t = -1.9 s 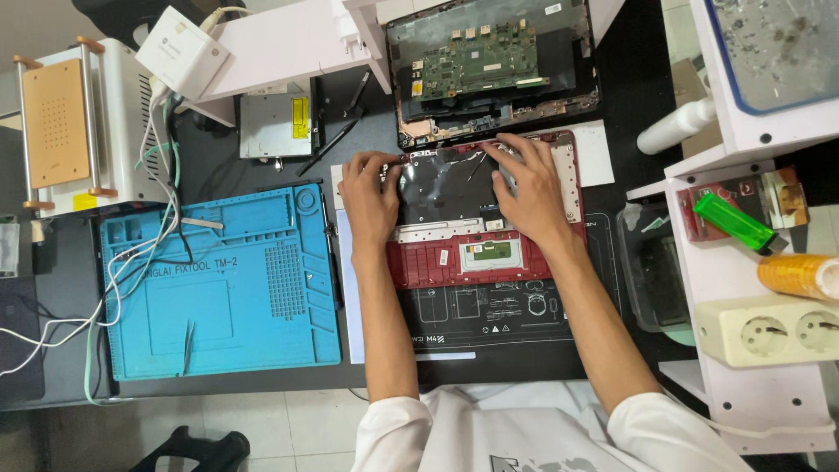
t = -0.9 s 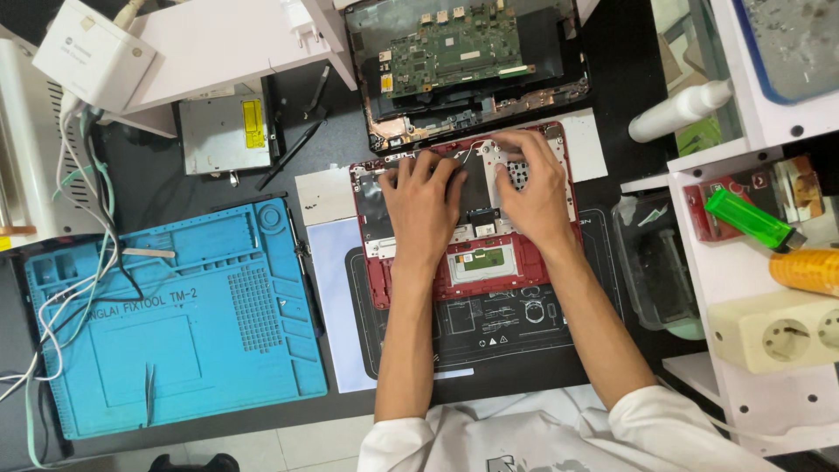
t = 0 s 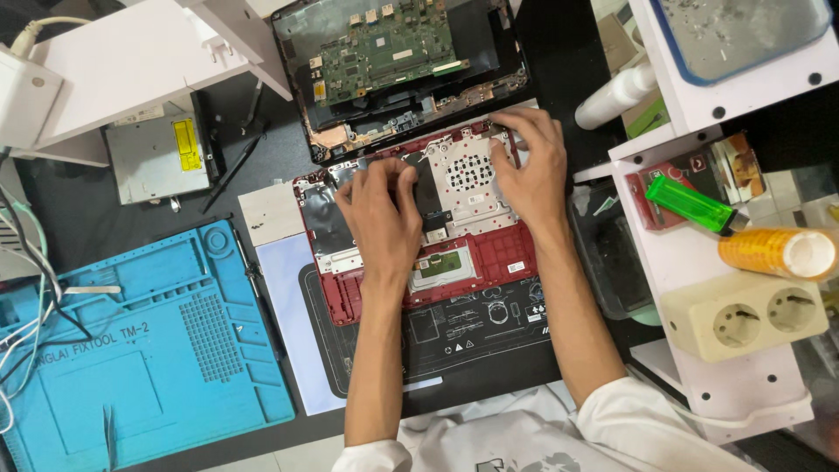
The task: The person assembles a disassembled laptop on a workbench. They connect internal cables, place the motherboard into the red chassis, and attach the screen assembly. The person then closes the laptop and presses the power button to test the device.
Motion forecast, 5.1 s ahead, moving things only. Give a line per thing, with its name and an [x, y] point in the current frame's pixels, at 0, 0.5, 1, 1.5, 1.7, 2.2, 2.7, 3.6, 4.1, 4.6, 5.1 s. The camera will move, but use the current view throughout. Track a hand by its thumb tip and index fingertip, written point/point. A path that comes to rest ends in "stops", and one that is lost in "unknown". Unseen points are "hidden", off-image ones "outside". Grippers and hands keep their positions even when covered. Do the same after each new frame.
black-handled screwdriver: [264, 315] [264, 315] [264, 315] [240, 305] [230, 301] [436, 127] [492, 91] hidden hidden hidden [510, 87]
left hand: [412, 170]/[406, 172] [368, 166]/[365, 167] [262, 305]/[239, 309] [258, 317]/[250, 318] [233, 321]/[223, 318] [384, 139]/[373, 144] [424, 101]/[425, 99] [497, 68]/[496, 68] [474, 83]/[481, 72] [485, 86]/[488, 82] [455, 87]/[456, 78]
right hand: [497, 143]/[495, 116] [480, 152]/[471, 129] [488, 153]/[470, 132] [484, 152]/[475, 131] [500, 140]/[494, 119] [502, 133]/[504, 112] [502, 131]/[501, 110] [500, 138]/[502, 115] [498, 136]/[502, 112] [500, 137]/[500, 114] [493, 142]/[494, 119]

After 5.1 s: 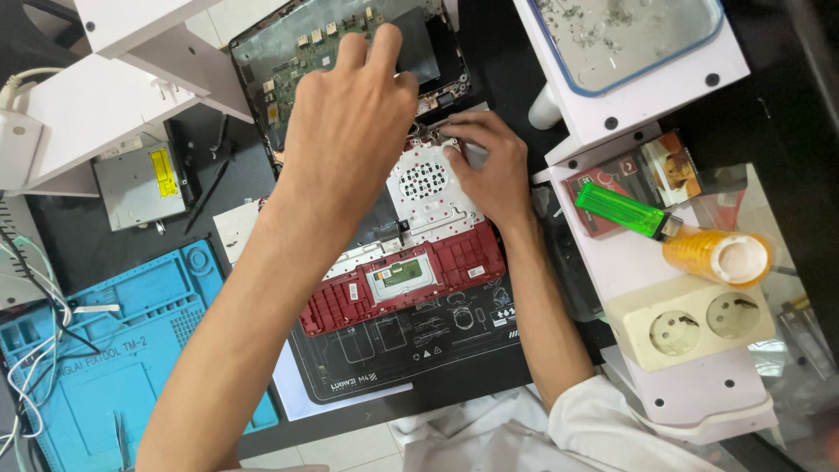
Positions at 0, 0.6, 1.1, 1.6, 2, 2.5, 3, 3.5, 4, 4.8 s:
left hand: [384, 106]/[384, 96] [373, 115]/[373, 94] [378, 116]/[368, 99] [391, 124]/[387, 107] [379, 107]/[385, 94] [381, 107]/[388, 95] [381, 106]/[386, 98] [398, 105]/[399, 96] [411, 95]/[411, 91] [462, 82]/[457, 76]
right hand: [450, 150]/[446, 128] [452, 142]/[451, 129] [458, 131]/[459, 118] [449, 135]/[434, 127] stops

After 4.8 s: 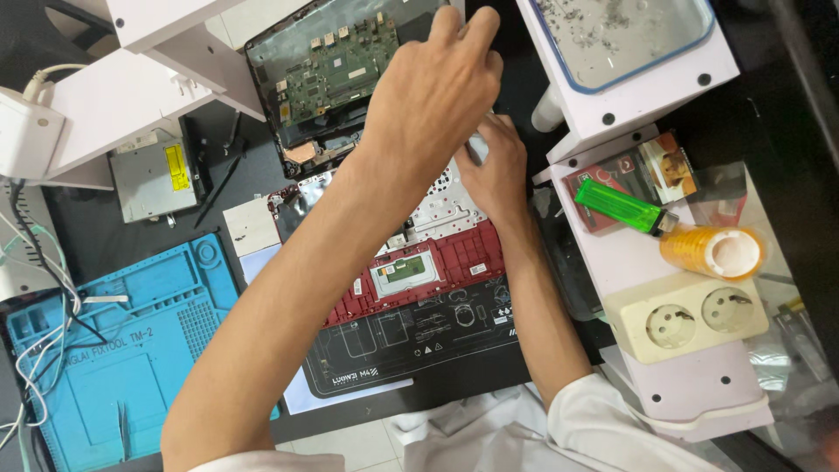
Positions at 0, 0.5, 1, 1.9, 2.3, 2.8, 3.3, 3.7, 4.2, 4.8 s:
black-handled screwdriver: hidden hidden hidden [409, 104] [377, 124] [328, 169] [297, 223] [237, 234] [205, 232] [211, 225]
left hand: [467, 81]/[462, 75] [463, 73]/[466, 62] [440, 77]/[442, 65] [398, 93]/[396, 76] [363, 118]/[350, 114] [312, 161]/[297, 164] [288, 222]/[280, 223] [232, 237]/[224, 236] [193, 230]/[186, 233] [199, 224]/[193, 224]
right hand: [457, 139]/[464, 121] [459, 141]/[465, 119] [461, 139]/[466, 124] [459, 144]/[457, 121] [453, 144]/[456, 135] [431, 173]/[429, 155] [384, 207]/[393, 196] [350, 226]/[347, 182] [321, 227]/[297, 211] [326, 224]/[310, 213]

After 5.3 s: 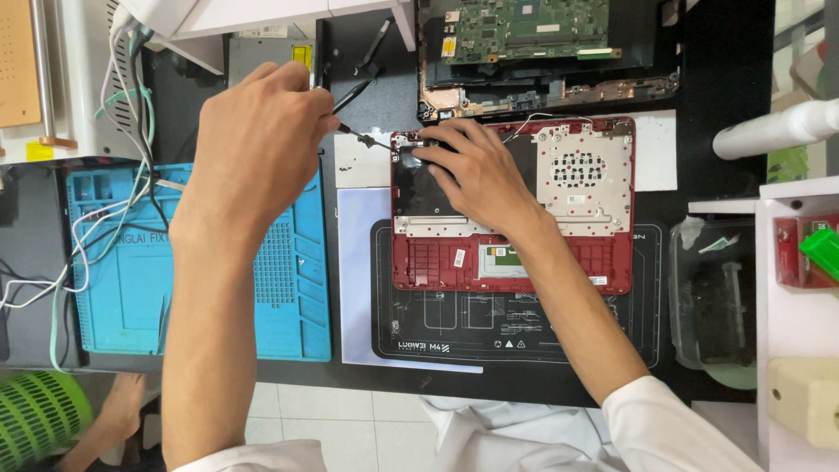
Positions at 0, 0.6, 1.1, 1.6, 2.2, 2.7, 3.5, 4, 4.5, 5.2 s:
black-handled screwdriver: [342, 127] [369, 128] [380, 125] [376, 125] [369, 126] [370, 125] [351, 117] [388, 128] [368, 119] [392, 127]
left hand: [331, 123]/[321, 119] [360, 111]/[351, 116] [381, 109]/[353, 108] [355, 113]/[362, 98] [345, 119]/[348, 109] [353, 122]/[354, 107] [346, 107]/[318, 104] [392, 121]/[369, 114] [363, 117]/[347, 105] [377, 110]/[369, 110]
right hand: [434, 172]/[420, 155] [435, 171]/[418, 153] [442, 171]/[417, 149] [441, 169]/[415, 149] [441, 170]/[416, 152] [440, 169]/[417, 151] [439, 141]/[445, 136] [437, 141]/[423, 138] [437, 166]/[425, 148] [439, 164]/[426, 151]

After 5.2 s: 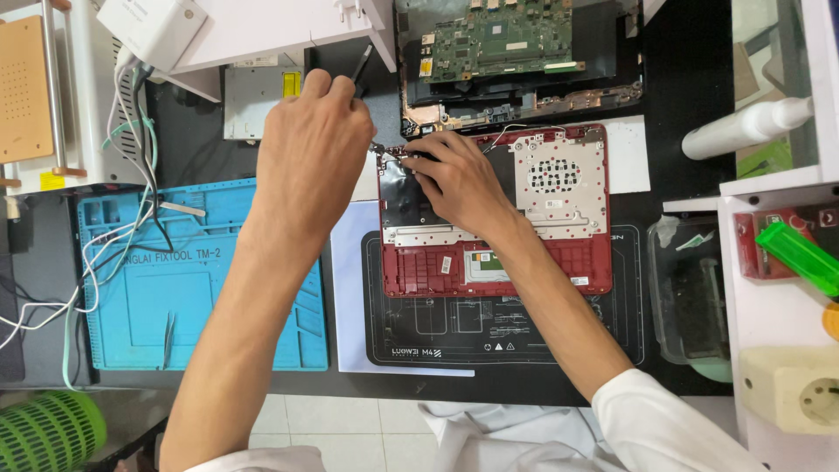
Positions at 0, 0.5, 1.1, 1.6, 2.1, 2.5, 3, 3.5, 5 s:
black-handled screwdriver: [371, 144] hidden hidden hidden [372, 142] [318, 162] [297, 222] [325, 248] [317, 265]
left hand: [356, 129]/[348, 129] [362, 137]/[374, 117] [352, 139]/[365, 116] [359, 128]/[357, 124] [348, 129]/[350, 124] [314, 160]/[293, 166] [283, 225]/[281, 227] [319, 257]/[322, 257] [403, 259]/[376, 236]
right hand: [422, 177]/[409, 165] [421, 177]/[408, 164] [420, 176]/[408, 164] [421, 177]/[407, 164] [423, 176]/[409, 162] [413, 179]/[408, 147] [408, 171]/[414, 163] [392, 204]/[379, 165] [596, 223]/[612, 198]

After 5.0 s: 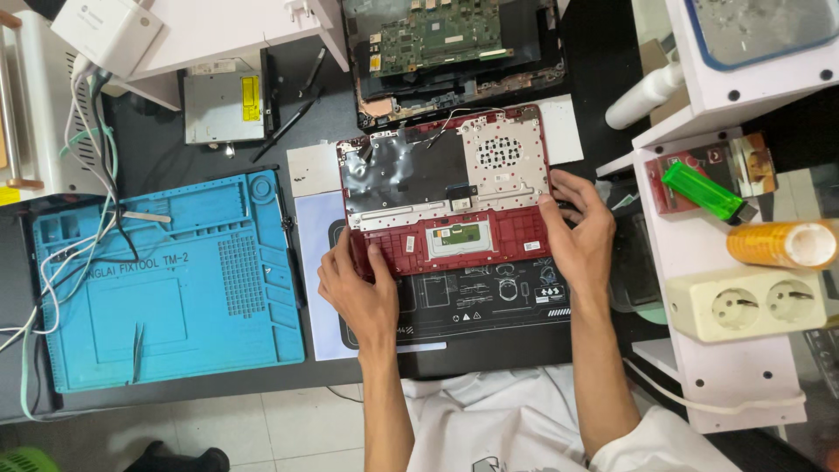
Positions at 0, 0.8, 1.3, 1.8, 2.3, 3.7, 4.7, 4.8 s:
red laptop chassis with keyboard: [448, 191] [448, 194] [449, 174] [463, 127] [453, 68] [445, 187] stops
silver touchpad with green circuit board: [459, 237] [459, 237] [459, 237] [459, 237] [459, 237] [469, 300] [454, 42] [454, 42]
left hand: [375, 248]/[349, 230] [408, 263]/[407, 234] [397, 237]/[394, 214] [385, 152]/[369, 149] [369, 48]/[339, 53] [409, 261]/[404, 238] [418, 263]/[409, 237] [422, 263]/[409, 235]
right hand: [545, 198]/[556, 175] [582, 199]/[566, 179] [495, 225]/[499, 208] [462, 250]/[464, 202] [465, 254]/[466, 205] [488, 285]/[490, 277] [512, 87]/[526, 60] [518, 143]/[545, 110]

